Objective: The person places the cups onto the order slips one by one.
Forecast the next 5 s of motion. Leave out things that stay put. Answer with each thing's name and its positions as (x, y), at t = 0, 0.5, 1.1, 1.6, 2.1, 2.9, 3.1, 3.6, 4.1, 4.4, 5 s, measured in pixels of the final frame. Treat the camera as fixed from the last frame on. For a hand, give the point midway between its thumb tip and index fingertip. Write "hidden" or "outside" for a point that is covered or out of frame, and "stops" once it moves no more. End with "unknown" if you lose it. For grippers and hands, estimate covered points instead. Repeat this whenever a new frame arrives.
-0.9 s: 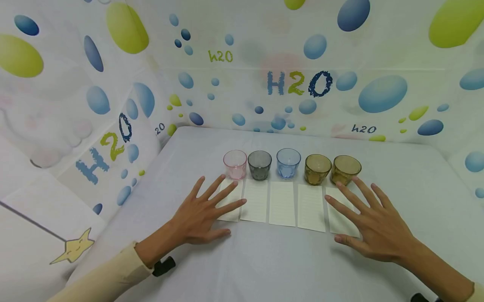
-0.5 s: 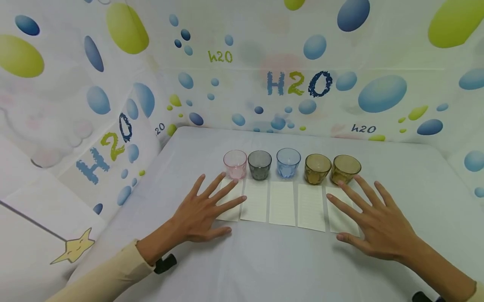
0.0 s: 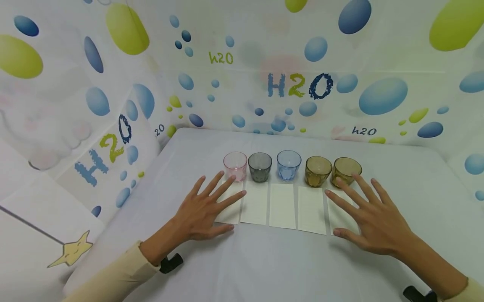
pink glass cup: (235, 166) (235, 166) (235, 166) (235, 166) (235, 166) (235, 166) (235, 166) (235, 166) (235, 166) (234, 166) (229, 156)
left hand: (233, 209) (233, 193) (225, 177) (221, 165) (216, 158) (215, 150) (213, 149) (215, 151) (214, 151) (213, 151) (207, 150)
right hand: (323, 212) (301, 197) (273, 178) (262, 170) (243, 163) (226, 157) (225, 158) (227, 160) (228, 161) (226, 161) (220, 152)

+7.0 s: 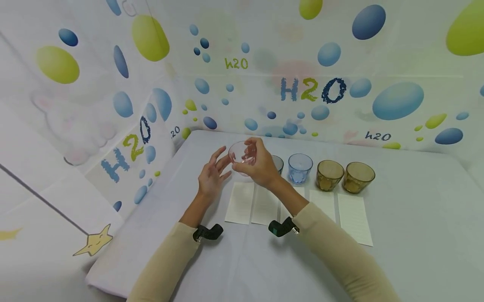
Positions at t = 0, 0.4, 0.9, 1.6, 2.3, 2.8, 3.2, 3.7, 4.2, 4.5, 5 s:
pink glass cup: (241, 157) (240, 164) (240, 171) (240, 180) (240, 188) (239, 191) stops
left hand: (214, 154) (215, 157) (215, 162) (215, 166) (216, 169) (219, 170) (221, 171) (229, 173) (236, 175) (241, 177) (243, 182)
right hand: (233, 153) (232, 160) (231, 167) (231, 176) (231, 183) (230, 187) (230, 189) (235, 188) (249, 179) (251, 175) (255, 163)

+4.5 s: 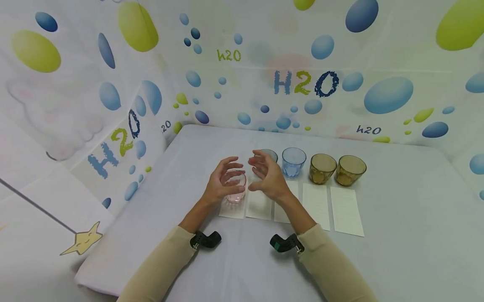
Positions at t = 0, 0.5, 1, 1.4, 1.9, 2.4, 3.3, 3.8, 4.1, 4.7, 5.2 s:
right hand: (245, 169) (249, 157) (253, 147) (254, 147) (256, 148) (256, 148) (253, 153) (252, 155) stops

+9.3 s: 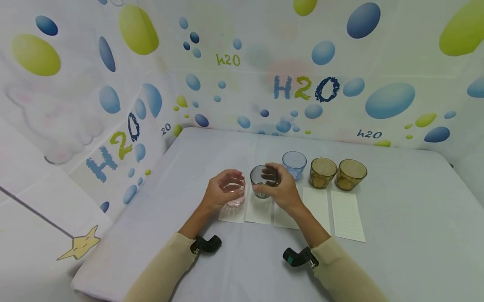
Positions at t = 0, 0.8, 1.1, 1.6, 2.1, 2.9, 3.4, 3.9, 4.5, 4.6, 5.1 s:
grey glass cup: (263, 180) (261, 187) (261, 187) stops
right hand: (254, 176) (252, 182) (252, 183) (251, 183) (252, 184) (253, 181) (266, 165) (278, 156) (287, 147) stops

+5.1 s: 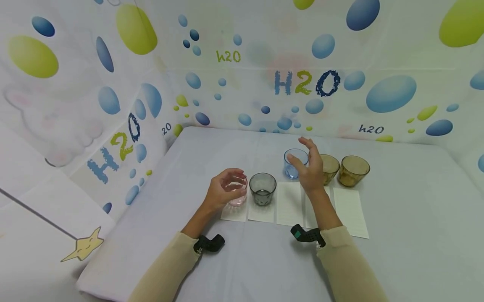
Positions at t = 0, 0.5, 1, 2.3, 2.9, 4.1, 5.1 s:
right hand: (289, 147) (288, 149) (286, 150) (286, 152) (285, 154) (285, 157) (287, 153)

